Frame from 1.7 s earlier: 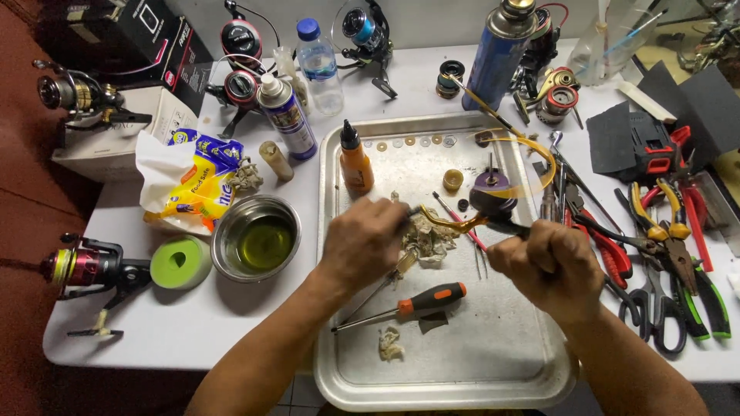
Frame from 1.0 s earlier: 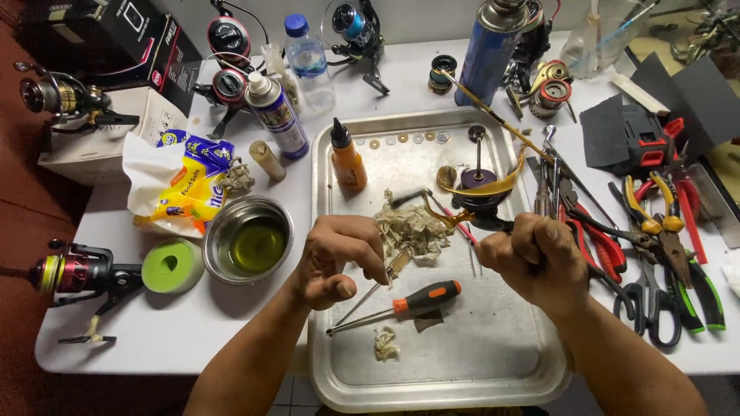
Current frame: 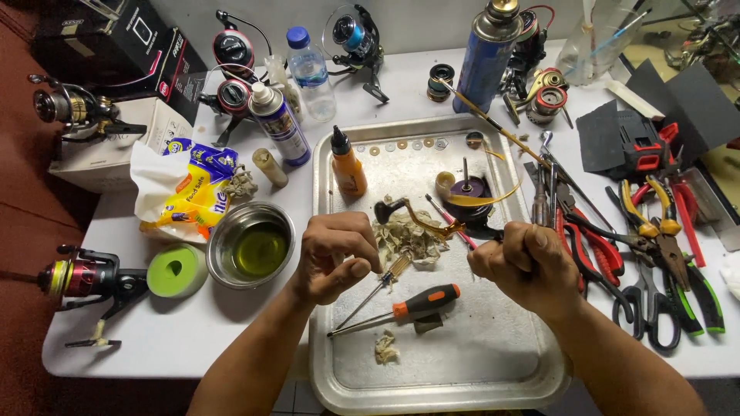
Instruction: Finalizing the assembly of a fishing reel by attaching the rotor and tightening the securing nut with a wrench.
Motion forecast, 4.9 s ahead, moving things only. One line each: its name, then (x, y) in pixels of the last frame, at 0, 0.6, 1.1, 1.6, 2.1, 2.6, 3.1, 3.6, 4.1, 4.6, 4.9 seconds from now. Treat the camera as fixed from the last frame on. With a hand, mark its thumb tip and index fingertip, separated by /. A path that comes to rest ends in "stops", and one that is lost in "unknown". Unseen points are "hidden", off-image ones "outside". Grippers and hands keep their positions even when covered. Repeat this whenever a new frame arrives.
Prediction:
black and purple spinning reel with gold bail: (469, 201) (466, 206) (473, 199) (473, 201) (465, 205) (472, 200) (464, 205) (476, 197) (487, 193) (473, 204) (467, 212)
left hand: (371, 266)/(383, 276) (397, 225)/(403, 212) (445, 296)/(433, 288) (401, 249)/(391, 239) (399, 233)/(395, 230) (437, 304)/(425, 292) (401, 248)/(402, 243) (414, 258)/(403, 260) (347, 192)/(338, 171) (361, 192)/(352, 183) (364, 193)/(365, 185)
right hand: (537, 233)/(523, 268) (545, 236)/(531, 273) (530, 241)/(514, 274) (539, 237)/(523, 278) (521, 249)/(513, 283) (530, 241)/(518, 277) (522, 249)/(514, 282) (548, 243)/(540, 269) (560, 239)/(547, 267) (559, 245)/(542, 272) (555, 241)/(537, 282)

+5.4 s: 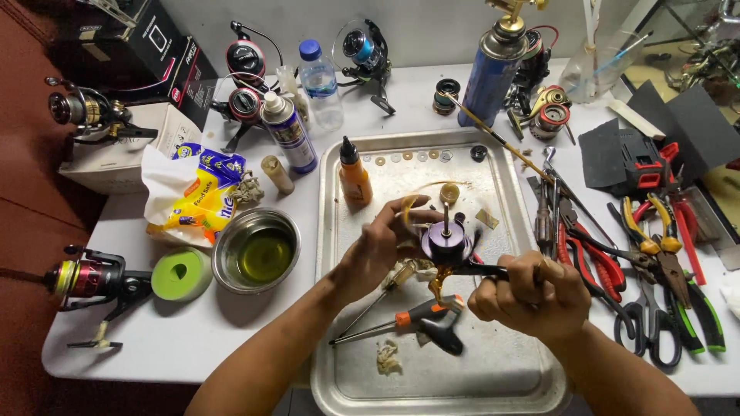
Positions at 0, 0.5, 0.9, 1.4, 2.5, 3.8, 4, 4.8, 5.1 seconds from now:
black and purple spinning reel with gold bail: (446, 246) (416, 270) (396, 251) (261, 202) (219, 206) (321, 206) (386, 235) (405, 293) (402, 293)
orange squeeze bottle with black nozzle: (354, 179) (354, 179) (354, 179) (354, 179) (401, 105) stops
left hand: (359, 227)/(427, 197) (436, 305)/(445, 237) (425, 276)/(418, 216) (300, 192)/(249, 162) (255, 196)/(212, 170) (330, 210)/(343, 172) (405, 252)/(411, 208) (411, 232)/(435, 263) (419, 234)/(443, 253)
right hand: (552, 263)/(539, 310) (500, 319)/(480, 324) (495, 280)/(458, 231) (442, 247)/(441, 236) (396, 124)/(405, 102) (434, 192)/(435, 187) (463, 210)/(455, 192) (439, 245)/(434, 233) (425, 239)/(422, 234)

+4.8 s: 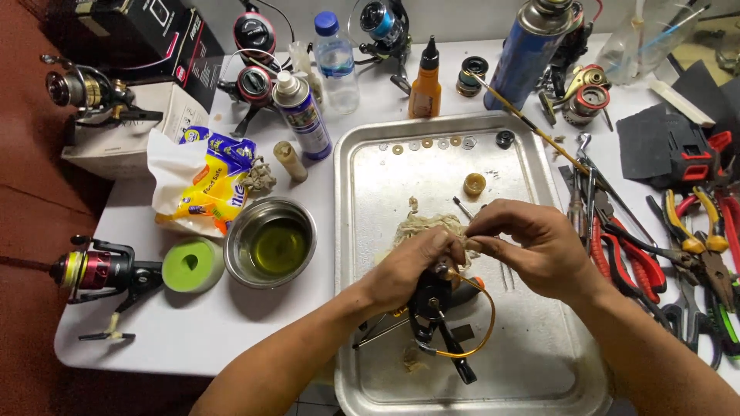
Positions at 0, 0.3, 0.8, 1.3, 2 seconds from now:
black and purple spinning reel with gold bail: (432, 296) (431, 297) (428, 294) (417, 289) (409, 291)
small red-handled brush: (465, 211) (465, 211) (465, 211) (465, 211) (522, 191)
left hand: (440, 231)/(465, 263) (451, 234)/(476, 255) (448, 242)/(467, 255) (438, 229)/(445, 262) (430, 231)/(433, 258)
right hand: (472, 245)/(467, 233) (457, 239)/(455, 233) (453, 244)/(448, 233) (505, 248)/(515, 242) (538, 202)/(549, 198)

